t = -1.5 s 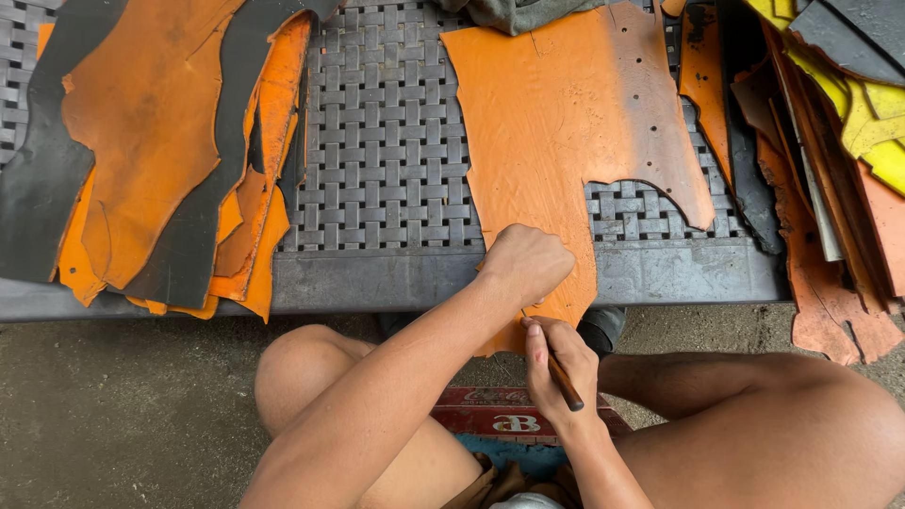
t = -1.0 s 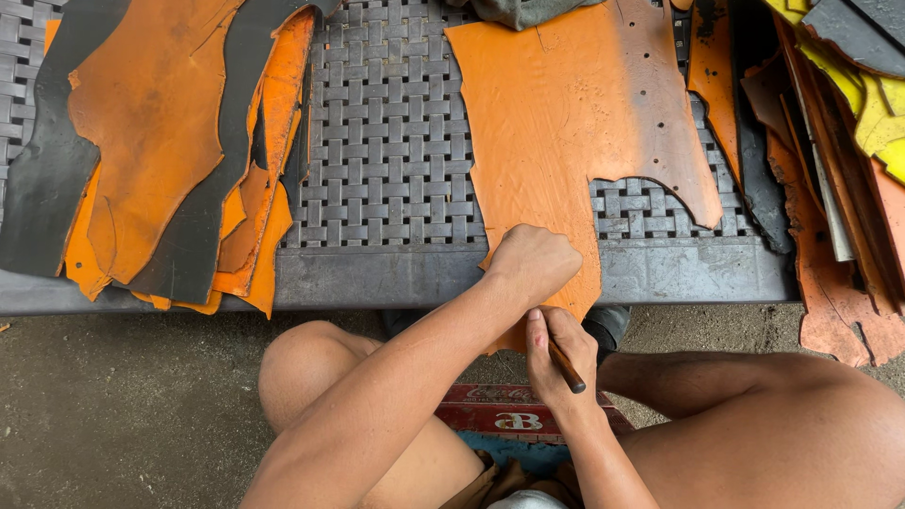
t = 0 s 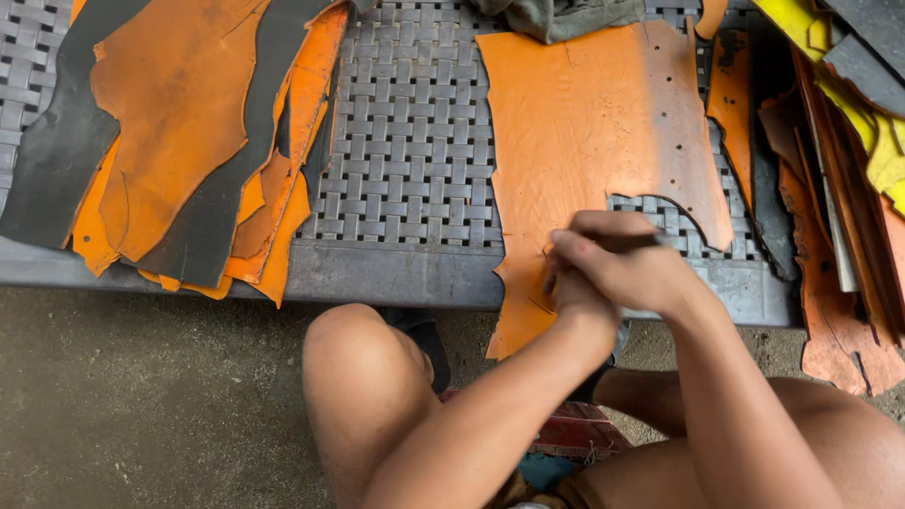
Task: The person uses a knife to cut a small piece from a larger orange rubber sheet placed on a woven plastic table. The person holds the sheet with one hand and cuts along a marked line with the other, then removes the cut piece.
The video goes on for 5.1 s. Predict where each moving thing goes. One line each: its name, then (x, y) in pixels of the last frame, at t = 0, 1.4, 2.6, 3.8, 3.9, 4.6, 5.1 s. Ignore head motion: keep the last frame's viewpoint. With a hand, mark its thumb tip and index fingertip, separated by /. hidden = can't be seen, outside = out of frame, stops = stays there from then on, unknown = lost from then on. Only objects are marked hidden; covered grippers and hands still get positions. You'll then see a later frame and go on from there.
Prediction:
wooden-handled pointed knife: (622, 242) (574, 186) (707, 284) (650, 329) (637, 319) (635, 309) (636, 310)
small curved light-orange rubber piece: (549, 276) (555, 271) hidden (584, 271) (600, 274) (603, 265) (603, 265)
left hand: (588, 287)/(587, 287) (573, 298)/(564, 260) (527, 344)/(523, 335) (589, 297)/(587, 260) (593, 291)/(595, 258) stops
right hand: (562, 239)/(562, 253) (533, 197)/(547, 218) (662, 254)/(663, 256) (618, 323)/(626, 293) (607, 318)/(615, 284) (599, 309)/(607, 277) (600, 311)/(607, 281)

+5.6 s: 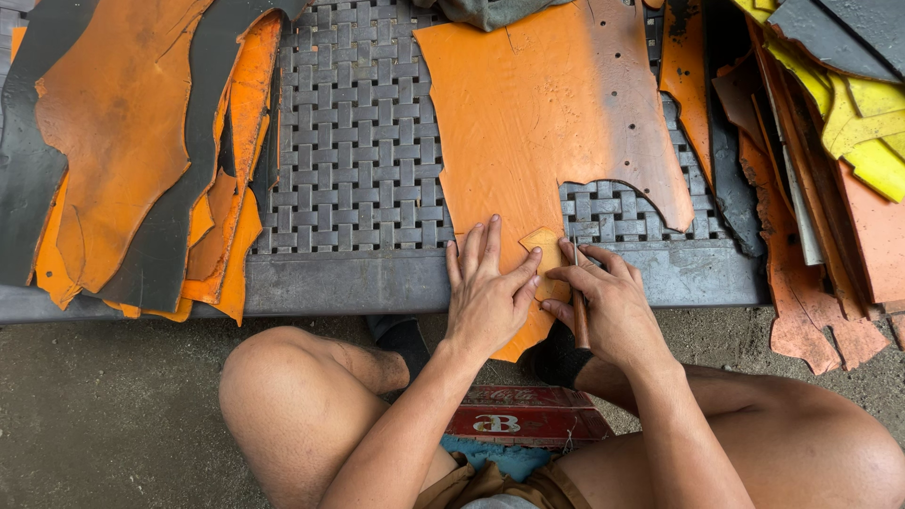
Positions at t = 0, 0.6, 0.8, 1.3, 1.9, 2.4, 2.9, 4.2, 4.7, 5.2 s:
wooden-handled pointed knife: (580, 303) (577, 300) (578, 300) (646, 247) (617, 200) (590, 356) (540, 371) (525, 226) stops
small curved light-orange rubber piece: (547, 260) (546, 262) (546, 262) (542, 258) (543, 259) (543, 262) hidden hidden (537, 277) (535, 279)
left hand: (536, 279)/(540, 256) (513, 275)/(536, 258) (521, 275)/(537, 257) (539, 288)/(530, 261) (539, 287)/(534, 255) (537, 282)/(527, 261) (545, 258)/(542, 261) (579, 278)/(567, 276) (577, 284)/(564, 275) (575, 289)/(564, 272)
right hand: (544, 305)/(551, 274) (541, 307)/(552, 273) (541, 308)/(551, 274) (599, 217)/(581, 228) (576, 192)/(564, 216) (562, 314)/(554, 330) (527, 336)/(532, 313) (495, 252)/(523, 269) stops

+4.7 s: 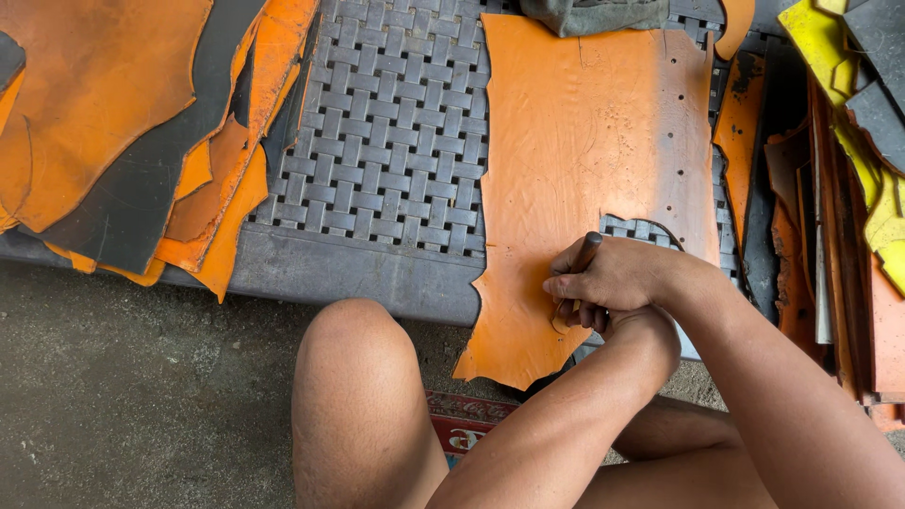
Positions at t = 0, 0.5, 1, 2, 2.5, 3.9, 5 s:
wooden-handled pointed knife: (581, 260) (584, 256) (547, 293) (691, 233) (765, 393) (752, 374) (606, 368)
large notched orange rubber sheet: (577, 173) (577, 173) (577, 173) (577, 173) (577, 173) (577, 173) (497, 217)
small curved light-orange rubber piece: (563, 308) (561, 310) (559, 317) (552, 291) (417, 294) (523, 373) (347, 390)
left hand: (606, 325)/(593, 312) (603, 331)/(592, 309) (602, 327)/(591, 298) (586, 329)/(575, 314) (448, 333)/(409, 295) (495, 361)/(486, 341) (294, 360)/(309, 343)
right hand: (548, 286)/(568, 309) (545, 280)/(566, 304) (518, 289)/(541, 280) (657, 244)/(686, 254) (710, 371)/(718, 369) (702, 365)/(709, 363) (572, 374)/(595, 337)

